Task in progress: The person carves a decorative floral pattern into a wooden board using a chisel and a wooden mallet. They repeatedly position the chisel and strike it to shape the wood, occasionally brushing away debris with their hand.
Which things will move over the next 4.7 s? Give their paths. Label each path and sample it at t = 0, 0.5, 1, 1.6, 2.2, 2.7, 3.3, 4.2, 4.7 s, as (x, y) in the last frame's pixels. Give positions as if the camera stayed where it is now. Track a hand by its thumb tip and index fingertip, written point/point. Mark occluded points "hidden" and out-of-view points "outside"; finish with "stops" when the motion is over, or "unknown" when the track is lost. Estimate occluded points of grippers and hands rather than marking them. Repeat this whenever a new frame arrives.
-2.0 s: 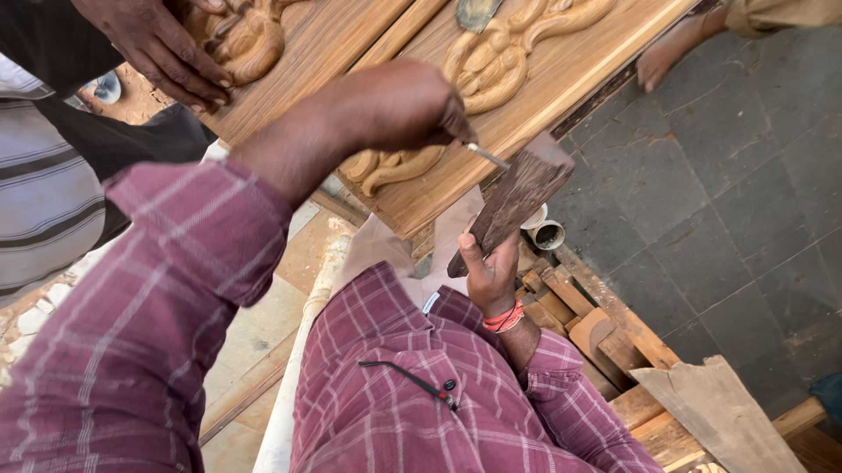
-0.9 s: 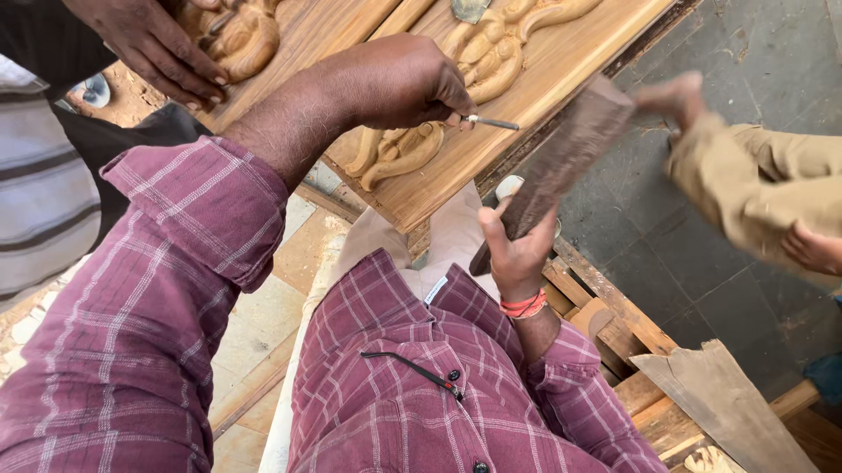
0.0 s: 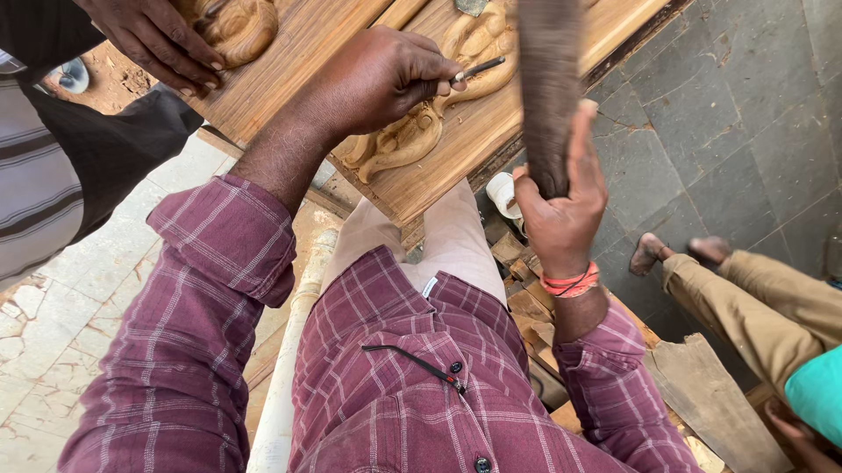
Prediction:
thin metal chisel: (455, 79) (448, 66) (433, 59) (397, 48) (366, 101) (341, 83) (282, 109) (389, 76) (398, 82)
dark wooden block mallet: (550, 92) (539, 83) (519, 59) (496, 17) (497, 45) (571, 148) (553, 178) (558, 113) (533, 97)
left hand: (443, 90)/(460, 78) (440, 80)/(452, 64) (427, 72)/(436, 60) (402, 59)/(408, 41) (389, 119)/(390, 110) (349, 89)/(350, 84) (317, 129)/(314, 112) (398, 86)/(397, 78) (408, 89)/(397, 70)
right hand: (525, 167)/(588, 109) (533, 150)/(580, 76) (531, 122)/(559, 25) (524, 78)/outside (541, 111)/(547, 6) (553, 198)/(595, 138) (536, 207)/(573, 152) (541, 175)/(591, 105) (522, 160)/(567, 62)

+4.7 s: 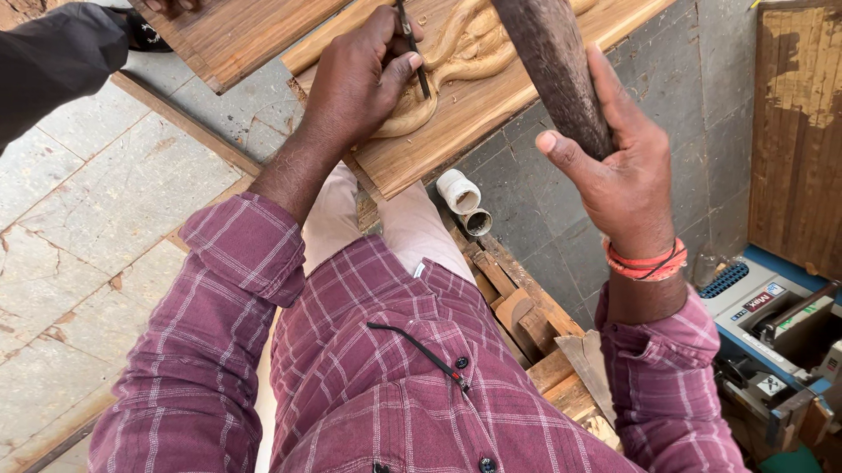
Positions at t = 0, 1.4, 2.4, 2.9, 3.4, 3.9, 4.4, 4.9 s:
thin metal chisel: (412, 46) (425, 45) (434, 46) (440, 47) (443, 52) (450, 52) (458, 55) (458, 56)
dark wooden block mallet: (559, 79) (565, 22) (588, 0) (562, 19) (593, 18) (586, 35) (588, 49) (592, 56)
left hand: (420, 55)/(413, 33) (431, 62)/(419, 35) (436, 54)/(421, 43) (442, 51)/(426, 44) (446, 51)/(436, 49) (443, 51)/(448, 52) (446, 57)/(453, 52) (445, 67)/(448, 59)
right hand: (540, 139)/(595, 50) (537, 60)/outside (545, 26)/outside (549, 58)/outside (564, 41)/outside (561, 70)/(589, 1) (559, 84)/(604, 7) (561, 86)/(607, 13)

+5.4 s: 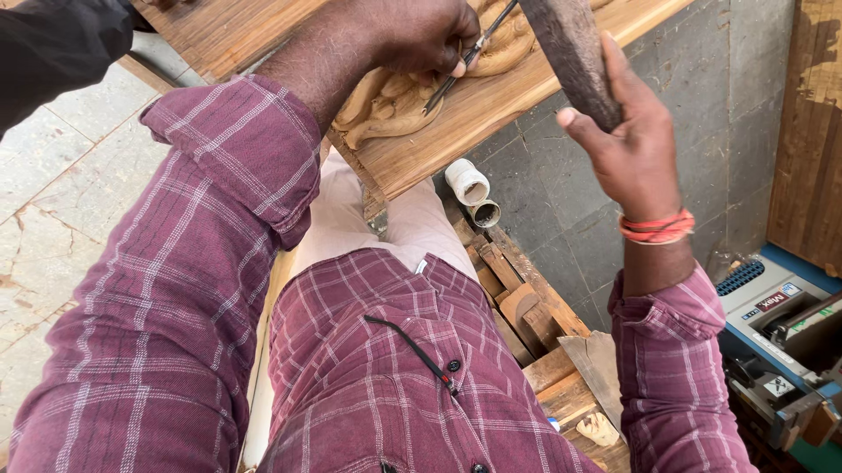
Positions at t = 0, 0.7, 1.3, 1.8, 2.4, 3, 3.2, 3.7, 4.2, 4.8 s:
thin metal chisel: (471, 55) (473, 64) (474, 77) (477, 85) (474, 89) (471, 92) (470, 93) (468, 97) (464, 97) (462, 101)
dark wooden block mallet: (579, 68) (581, 91) (565, 109) (589, 120) (585, 123) (587, 130) (558, 125) (582, 134) (573, 136) (543, 143)
left hand: (453, 64)/(453, 63) (448, 76)/(464, 73) (459, 79)/(469, 82) (455, 89)/(460, 90) (450, 92)/(463, 93) (452, 96)/(463, 95) (450, 100)/(461, 97) (448, 102)/(458, 98) (442, 104)/(451, 102) (436, 105)/(448, 102)
right hand: (560, 115)/(609, 36) (550, 135)/(604, 68) (541, 157)/(593, 101) (554, 157)/(610, 107) (543, 167)/(600, 123) (548, 175)/(599, 138) (522, 172)/(576, 123) (537, 179)/(598, 145) (533, 180)/(592, 130) (509, 191)/(568, 140)

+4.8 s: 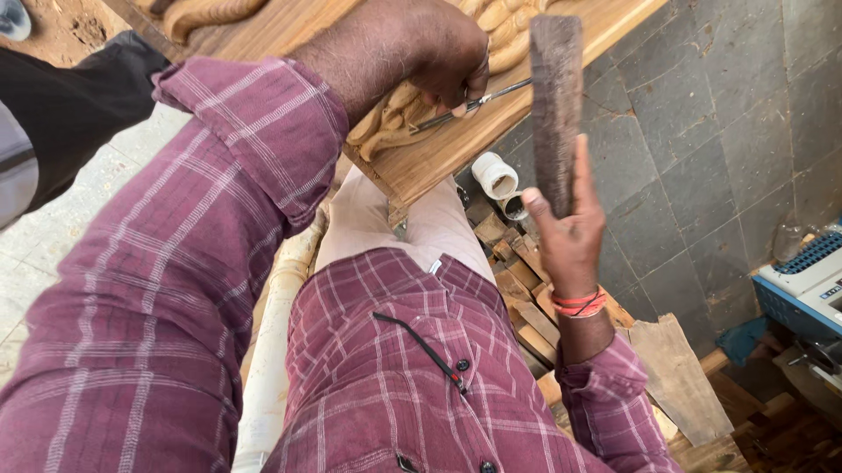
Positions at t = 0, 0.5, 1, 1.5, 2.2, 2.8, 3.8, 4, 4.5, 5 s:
thin metal chisel: (474, 104) (472, 108) (467, 114) (468, 118) (461, 117) (458, 121) (456, 126) (451, 126) (450, 125) (443, 125)
dark wooden block mallet: (556, 138) (593, 142) (557, 143) (580, 152) (547, 153) (577, 159) (528, 168) (566, 167) (525, 164) (555, 161)
left hand: (448, 111)/(460, 106) (450, 115)/(466, 108) (448, 120)/(463, 119) (450, 127)/(461, 122) (438, 118)/(461, 112) (435, 125)/(458, 119) (437, 132)/(451, 124) (430, 125)/(451, 126) (430, 124)/(451, 124) (426, 125)/(444, 123)
right hand: (526, 189)/(582, 133) (541, 191)/(605, 154) (516, 199)/(574, 151) (522, 204)/(575, 176) (510, 211)/(556, 162) (519, 215)/(572, 184) (489, 224)/(531, 190) (519, 221)/(560, 188) (493, 223)/(530, 181) (509, 218)/(554, 183)

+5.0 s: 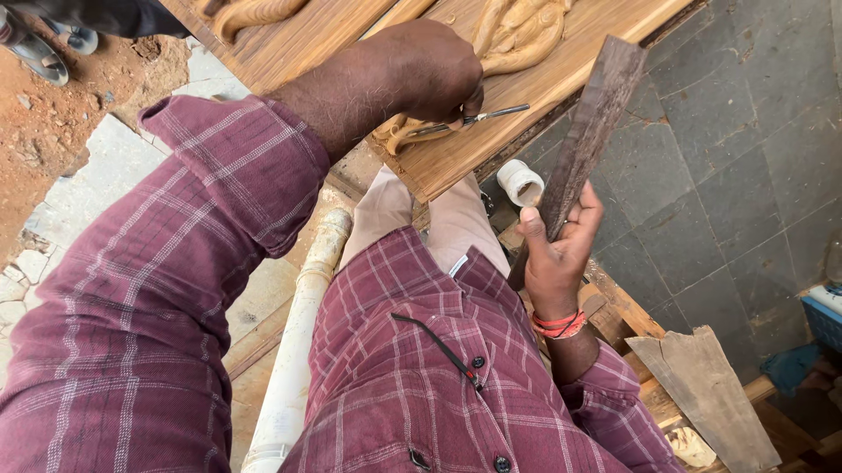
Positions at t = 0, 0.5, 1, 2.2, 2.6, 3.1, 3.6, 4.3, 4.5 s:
thin metal chisel: (470, 120) (468, 117) (465, 115) (457, 103) (453, 104) (441, 99) (423, 88) (409, 83) (409, 79)
dark wooden block mallet: (581, 155) (561, 153) (542, 155) (556, 138) (563, 125) (547, 116) (531, 92) (503, 51) (502, 54)
left hand: (453, 119)/(471, 117) (449, 116)/(468, 116) (446, 113)/(451, 114) (427, 111)/(439, 112) (428, 108)/(437, 111) (423, 103)/(429, 103) (412, 98)/(406, 103) (392, 99)/(397, 92) (390, 98)/(393, 95)
right hand: (534, 212)/(581, 179) (523, 214)/(566, 173) (513, 215)/(554, 168) (529, 198)/(567, 148) (536, 188)/(576, 135) (532, 186)/(573, 123) (530, 169)/(559, 95) (521, 130)/(543, 48) (520, 131)/(537, 45)

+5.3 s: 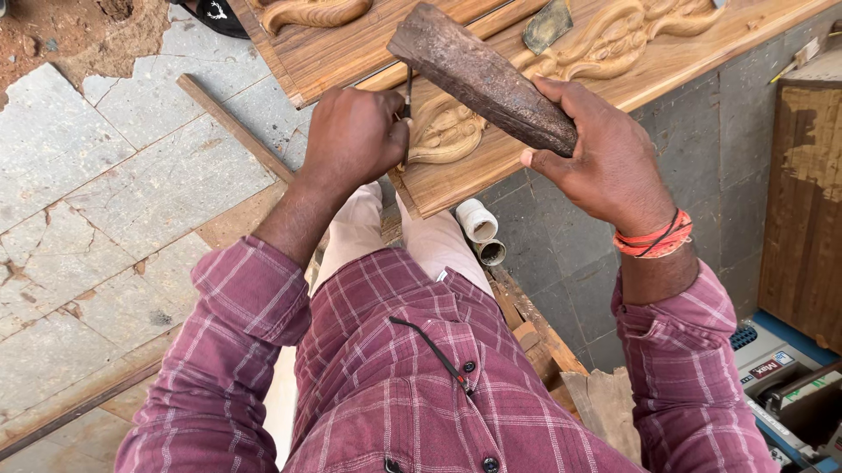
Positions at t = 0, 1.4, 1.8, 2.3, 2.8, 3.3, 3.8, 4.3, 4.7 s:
thin metal chisel: (407, 116) (396, 213) (373, 193) (427, 217) (382, 186) (365, 178) (362, 165) (366, 155) (370, 148)
dark wooden block mallet: (497, 89) (595, 28) outside (636, 39) (619, 29) (510, 70) (493, 84) (469, 91) (406, 78)
left hand: (396, 124)/(394, 124) (401, 199)/(390, 203) (376, 185)/(355, 188) (436, 205)/(416, 207) (393, 179)/(379, 182) (373, 173)/(360, 175) (366, 163)/(339, 164) (369, 159)/(347, 155) (379, 146)/(337, 137)
right hand: (520, 157)/(542, 82) (615, 64)/(590, 22) (630, 28)/(618, 4) (644, 65)/(613, 31) (636, 62)/(592, 14) (557, 102)/(488, 40) (550, 116)/(476, 49) (536, 123)/(460, 52) (451, 84)/(374, 63)

